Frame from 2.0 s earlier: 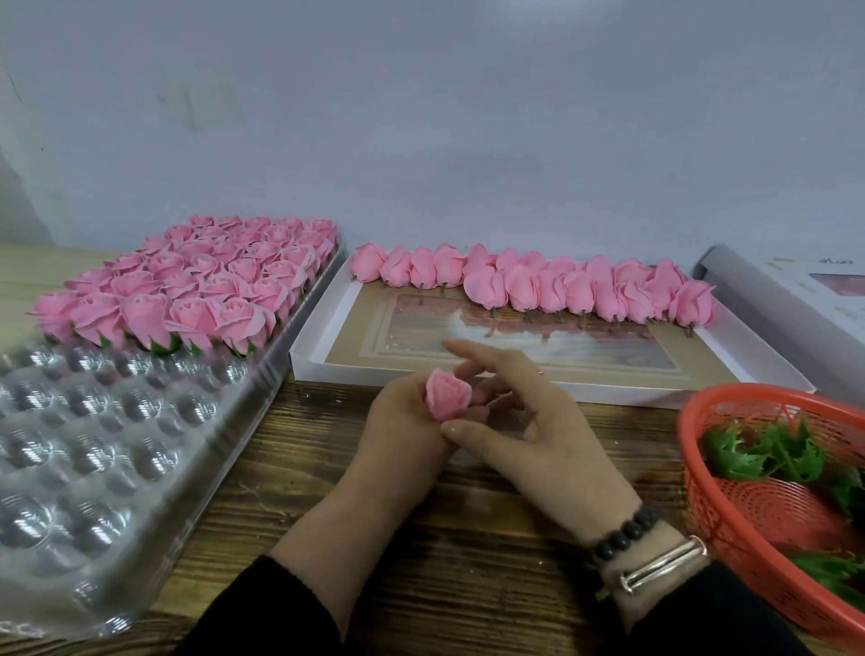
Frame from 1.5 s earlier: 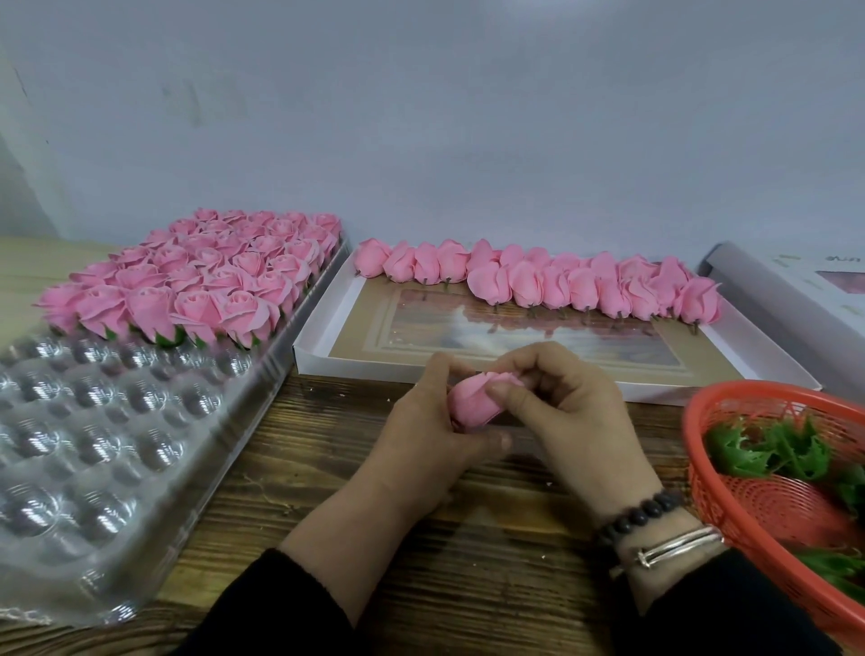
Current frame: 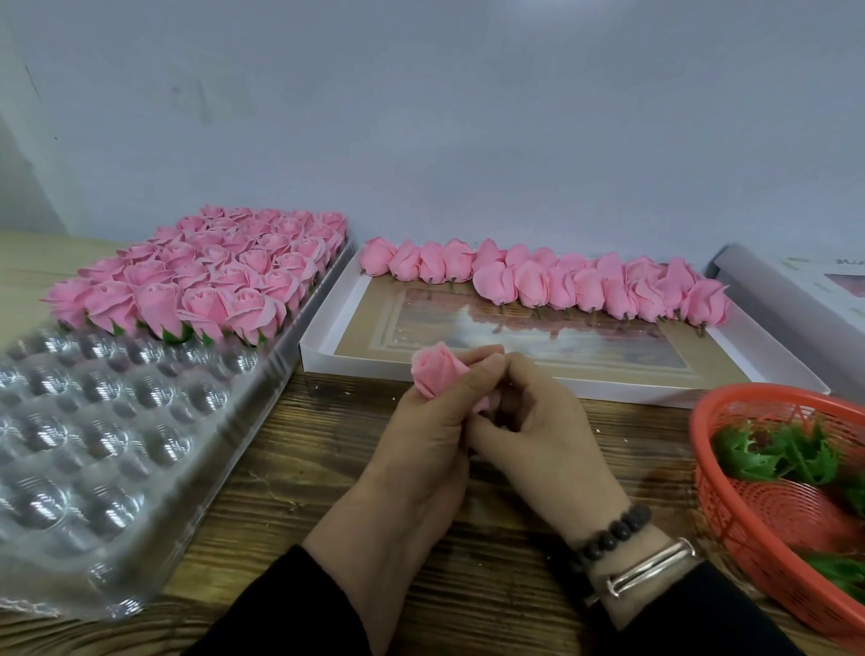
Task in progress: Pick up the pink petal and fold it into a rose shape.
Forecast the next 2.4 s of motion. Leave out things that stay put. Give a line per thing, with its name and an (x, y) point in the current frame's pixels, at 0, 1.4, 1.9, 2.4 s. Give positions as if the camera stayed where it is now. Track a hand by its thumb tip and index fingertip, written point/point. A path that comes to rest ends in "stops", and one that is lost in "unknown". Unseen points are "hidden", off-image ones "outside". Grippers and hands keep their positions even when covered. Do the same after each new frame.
pink foam rose: (441, 373) (467, 396) (486, 403) (495, 381)
left hand: (505, 367)/(511, 355) (511, 428)/(506, 382) (513, 442)/(485, 328) (502, 398)/(485, 382)
right hand: (453, 417)/(445, 371) (462, 395)/(443, 354) (480, 402)/(473, 385) (488, 388)/(488, 354)

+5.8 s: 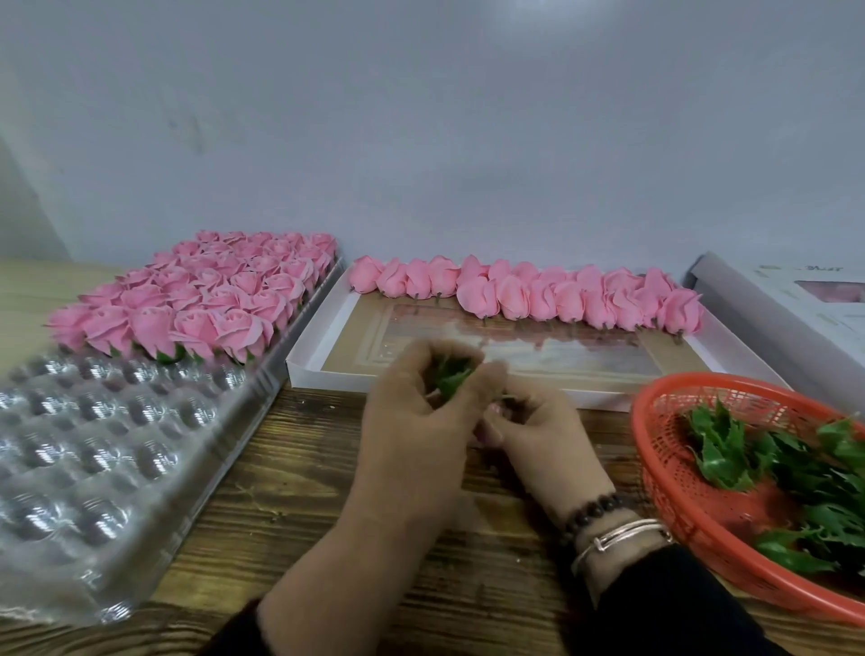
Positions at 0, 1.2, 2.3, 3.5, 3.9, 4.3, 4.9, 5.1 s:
pink foam rose: (487, 430) (419, 401) (439, 408) (418, 420) (343, 387) (376, 395) (373, 396) (366, 397)
green plastic calyx: (451, 377) (383, 401) (417, 402) hidden (385, 421) (398, 425) (417, 429) (405, 437)
left hand: (514, 375)/(504, 367) (397, 413)/(407, 387) (445, 435)/(464, 392) (458, 431)/(462, 455) (397, 370)/(415, 357) (436, 394)/(456, 376) (428, 394)/(454, 396) (428, 394)/(445, 397)
right hand: (460, 410)/(452, 403) (425, 400)/(420, 383) (434, 406)/(431, 401) (403, 416)/(390, 374) (389, 453)/(404, 411) (390, 450)/(394, 407) (388, 449)/(396, 430) (378, 463)/(388, 420)

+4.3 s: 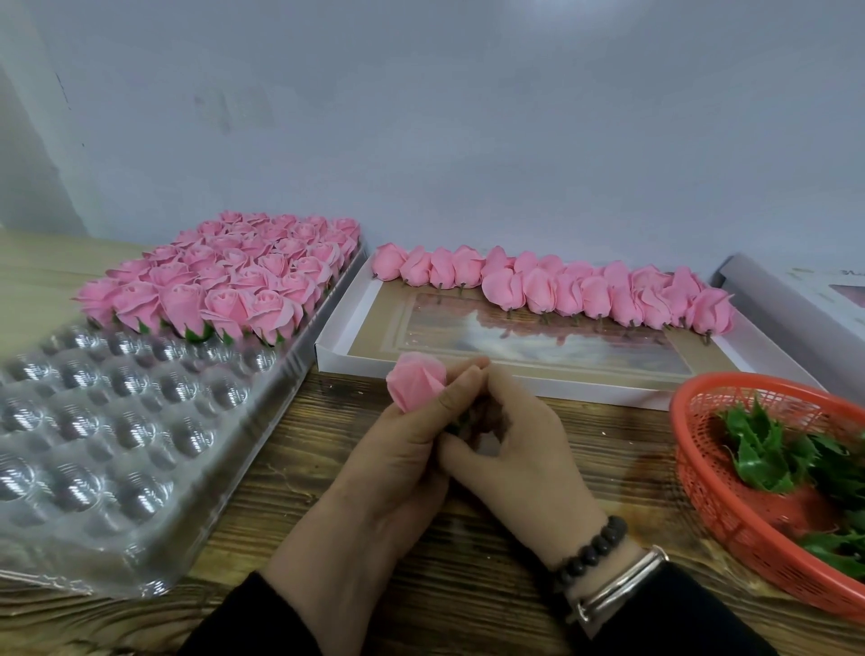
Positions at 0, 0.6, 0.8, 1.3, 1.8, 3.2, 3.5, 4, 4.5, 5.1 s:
pink foam rose: (418, 381) (413, 382) (407, 383) (420, 385) (469, 407) (468, 449) (460, 409) (471, 423) (404, 386) (423, 381)
green plastic calyx: (440, 412) (456, 417) (445, 424) hidden hidden hidden hidden hidden hidden hidden
left hand: (482, 382)/(499, 366) (474, 382)/(491, 386) (474, 382)/(487, 386) (477, 385)/(476, 395) (496, 429)/(492, 386) (508, 433)/(532, 429) (508, 415)/(517, 404) (498, 470)/(513, 448) (469, 371)/(481, 350) (488, 391)/(480, 386)
right hand: (430, 437)/(435, 394) (426, 436)/(434, 418) (416, 450)/(425, 407) (464, 404)/(460, 380) (438, 419)/(447, 397) (440, 377)/(408, 397) (410, 447)/(416, 362) (445, 439)/(444, 435) (427, 434)/(444, 381) (458, 406)/(454, 366)

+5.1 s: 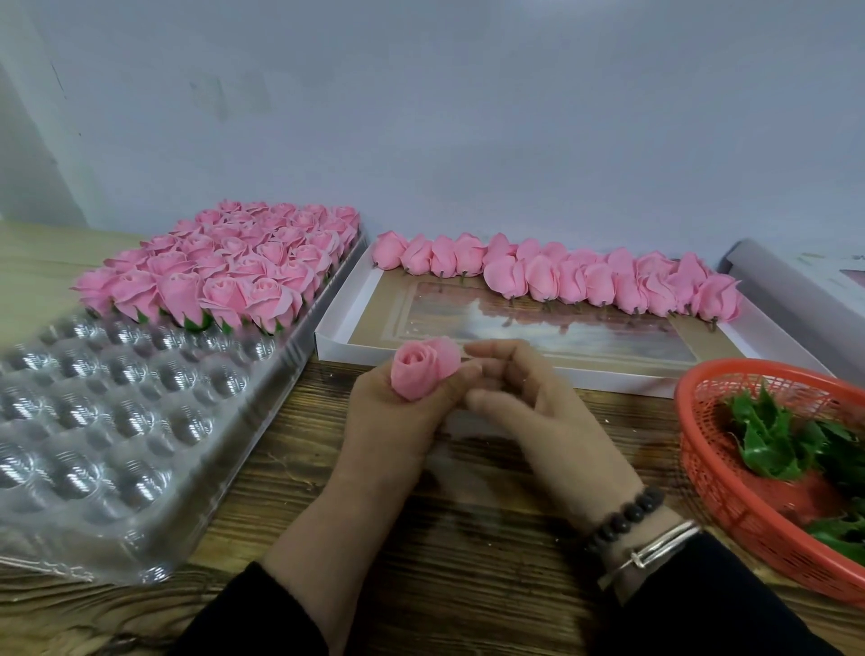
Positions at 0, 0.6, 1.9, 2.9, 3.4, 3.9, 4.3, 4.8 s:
pink foam rose: (423, 368) (450, 391) (476, 418) (477, 432) (474, 402) (480, 422) (471, 429) (466, 397)
left hand: (489, 378)/(481, 373) (500, 414)/(504, 385) (505, 412)/(520, 403) (527, 448)/(535, 423) (525, 418)/(525, 425) (502, 457)/(503, 436) (503, 405)/(531, 410) (533, 409)/(530, 401)
right hand: (458, 393)/(455, 353) (456, 377)/(452, 356) (449, 358)/(423, 342) (451, 359)/(416, 389) (520, 325)/(462, 339) (420, 418)/(388, 394) (435, 369)/(401, 384) (434, 396)/(416, 351)

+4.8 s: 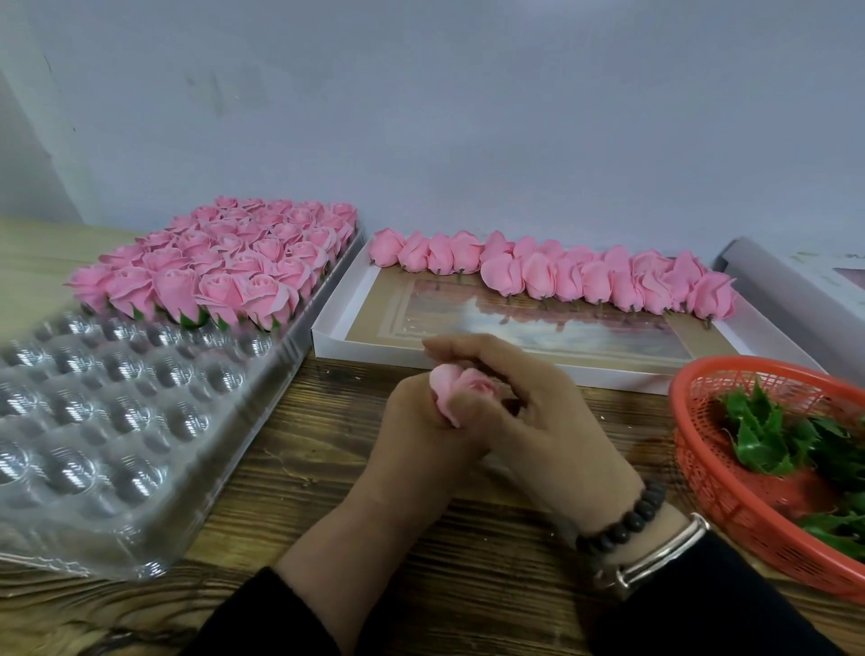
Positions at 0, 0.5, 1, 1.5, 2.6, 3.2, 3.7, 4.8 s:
pink foam rose: (462, 392) (476, 396) (463, 417) hidden hidden (448, 392) (468, 403) (470, 399)
left hand: (529, 404)/(526, 396) (530, 418)/(549, 427) (502, 406)/(526, 391) (491, 436)/(497, 391) (491, 439)/(492, 370) (476, 396)/(484, 386) (482, 412)/(491, 427) (493, 410)/(505, 412)
right hand: (430, 391)/(413, 346) (411, 413)/(414, 371) (441, 354)/(399, 364) (420, 397)/(391, 396) (411, 398)/(369, 375) (418, 397)/(402, 359) (439, 403)/(426, 396) (447, 391)/(410, 371)

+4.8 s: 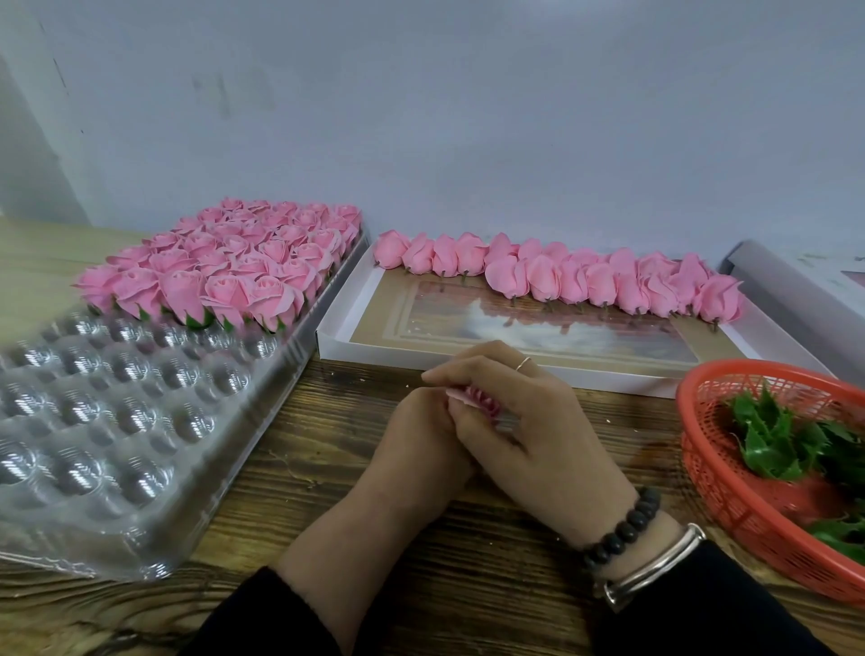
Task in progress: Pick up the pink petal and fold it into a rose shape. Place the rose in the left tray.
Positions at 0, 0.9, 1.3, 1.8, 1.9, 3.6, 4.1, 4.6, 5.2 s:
pink foam rose: (476, 402) (469, 403) (483, 394) (492, 392) (491, 393) hidden hidden (68, 308) (75, 315)
left hand: (499, 412)/(511, 415) (505, 430)/(516, 413) (512, 437)/(495, 359) (517, 414)/(492, 384) (515, 417)/(492, 394) unknown
right hand: (452, 394)/(415, 373) (441, 430)/(436, 404) (463, 409)/(462, 391) (478, 407)/(485, 385) (479, 408)/(486, 387) (462, 406)/(456, 387) stops

